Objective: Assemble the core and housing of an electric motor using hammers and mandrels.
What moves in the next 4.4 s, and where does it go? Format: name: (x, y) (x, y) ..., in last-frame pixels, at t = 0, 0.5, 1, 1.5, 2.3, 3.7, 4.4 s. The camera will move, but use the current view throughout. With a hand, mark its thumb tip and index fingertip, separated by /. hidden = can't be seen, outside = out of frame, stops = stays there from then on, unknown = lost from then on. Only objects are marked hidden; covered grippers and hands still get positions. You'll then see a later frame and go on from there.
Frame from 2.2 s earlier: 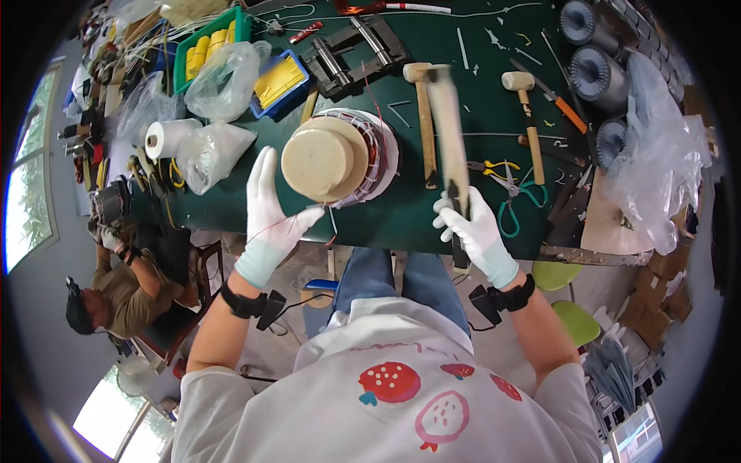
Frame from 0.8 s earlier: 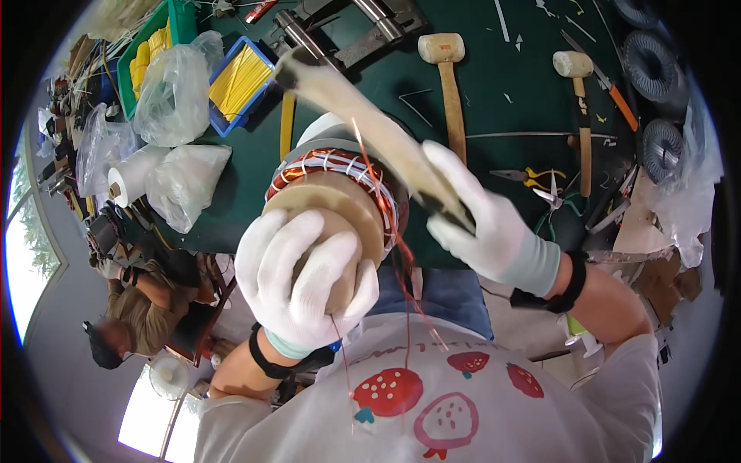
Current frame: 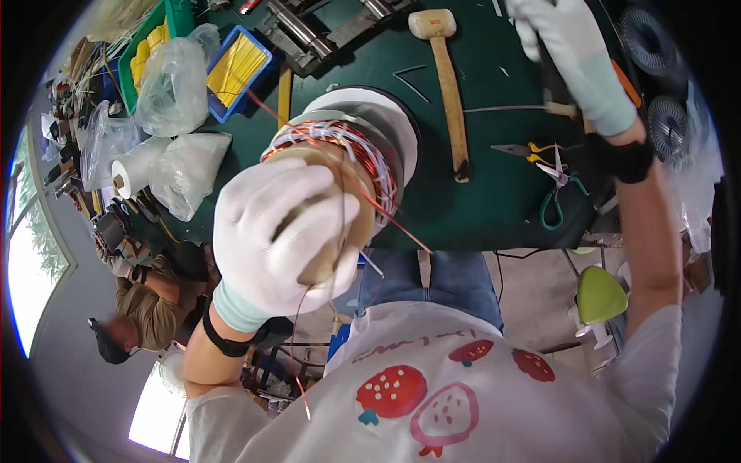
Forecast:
motor stator with copper windings: (345, 156) (344, 163) (383, 157) (350, 160) (339, 156) (351, 164) (354, 154)
beige stepped mandrel: (324, 206) (313, 212) (315, 206) (318, 200) (319, 195) (332, 215) (339, 197)
pale flat beating stick with black tape: (553, 69) (368, 113) (513, 96) (474, 90) (456, 8) (403, 70) (556, 20)
left hand: (337, 250)/(345, 214) (339, 244)/(309, 186) (379, 254)/(416, 146) (344, 269)/(353, 240) (350, 272)/(359, 237) (345, 245)/(346, 211) (349, 243)/(364, 209)
right hand: (471, 74)/(448, 50) (450, 153)/(425, 78) (490, 143)/(504, 77) (496, 176)/(504, 116) (454, 93)/(407, 38) (475, 93)/(451, 34) (507, 53)/(479, 11)

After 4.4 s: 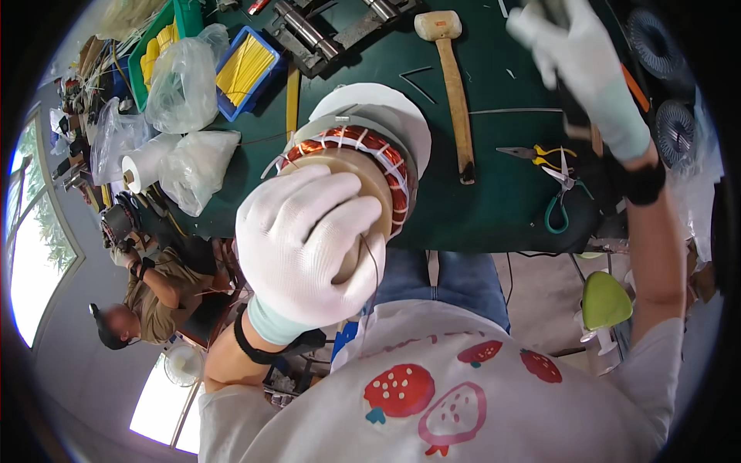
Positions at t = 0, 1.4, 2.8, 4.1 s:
motor stator with copper windings: (357, 156) (358, 158) (386, 142) (386, 142)
beige stepped mandrel: (342, 197) (339, 198) (318, 196) (220, 213)
pale flat beating stick with black tape: (558, 23) (336, 103) (504, 50) (504, 50)
left hand: (351, 242)/(365, 209) (345, 242)/(354, 211) (311, 231)/(242, 162) (227, 221)/(186, 214)
right hand: (509, 56)/(481, 14) (388, 42)/outside (503, 192)/(504, 138) (478, 185)/(465, 170)

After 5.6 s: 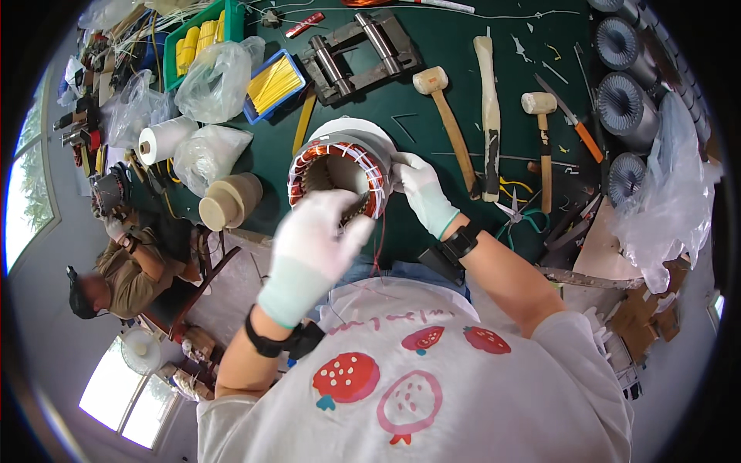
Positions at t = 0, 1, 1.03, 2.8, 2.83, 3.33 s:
motor stator with copper windings: (343, 176) (343, 186) (348, 183) (346, 208) stops
beige stepped mandrel: (230, 201) (230, 201) (230, 201) (226, 215) (225, 223) (321, 202)
left hand: (359, 221)/(341, 193) (305, 218)/(312, 216) (311, 216)/(320, 214) (227, 219)/(191, 202) (224, 233)/(187, 213) (331, 225)/(299, 169)
right hand: (394, 168)/(386, 156) (372, 160)/(365, 174) (369, 163)/(372, 175) (481, 255)/(475, 245) (480, 257)/(474, 248) (485, 228)/(481, 217)

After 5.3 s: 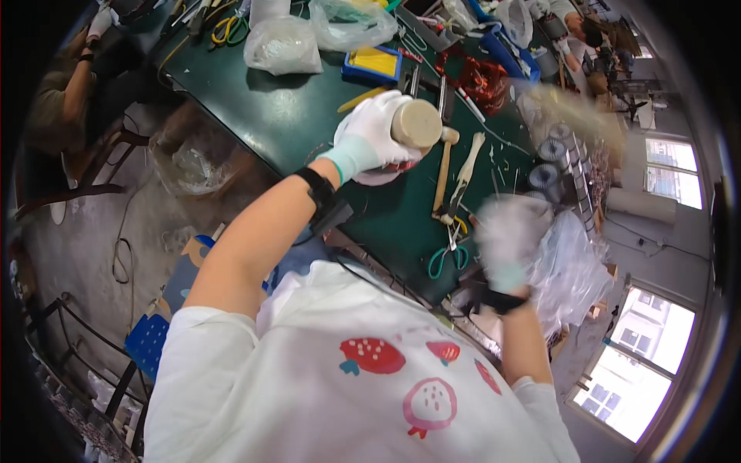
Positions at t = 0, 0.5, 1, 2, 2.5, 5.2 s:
motor stator with copper windings: (391, 166) (391, 166) (391, 166) (410, 131) (407, 128) (392, 140)
beige stepped mandrel: (415, 125) (414, 126) (405, 125) (400, 130) (413, 126) (402, 139)
pale flat beating stick with black tape: (465, 174) (465, 174) (465, 174) (467, 166) (427, 141) (476, 134)
mallet with black-taped handle: (550, 150) (472, 172) (466, 176) (499, 215) stops
left hand: (416, 153)/(411, 107) (410, 159)/(409, 111) (396, 152)/(394, 99) (387, 158)/(413, 102) (403, 146)/(425, 140) (409, 176)/(428, 174)
right hand: (534, 227)/(530, 212) (492, 222)/(490, 219) (437, 217)/(437, 216) (453, 175)/(456, 173) (437, 189)/(441, 171) (472, 156)/(470, 157)

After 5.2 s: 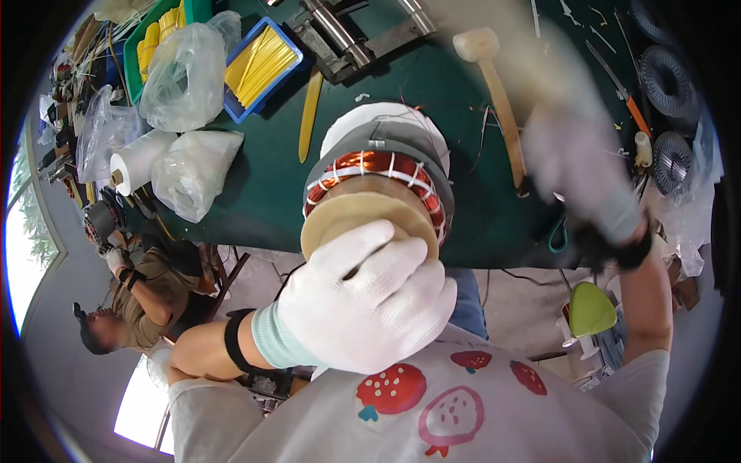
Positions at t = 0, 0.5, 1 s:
motor stator with copper windings: (377, 176) (375, 176) (359, 177)
beige stepped mandrel: (368, 226) (361, 223) (351, 218)
pale flat beating stick with black tape: (527, 69) (448, 43) (386, 154)
left hand: (407, 305)/(437, 292) (399, 292)/(430, 271) (397, 281)/(415, 253)
right hand: (547, 113)/(542, 118) (532, 112)/(502, 45) (469, 207)/(429, 135)

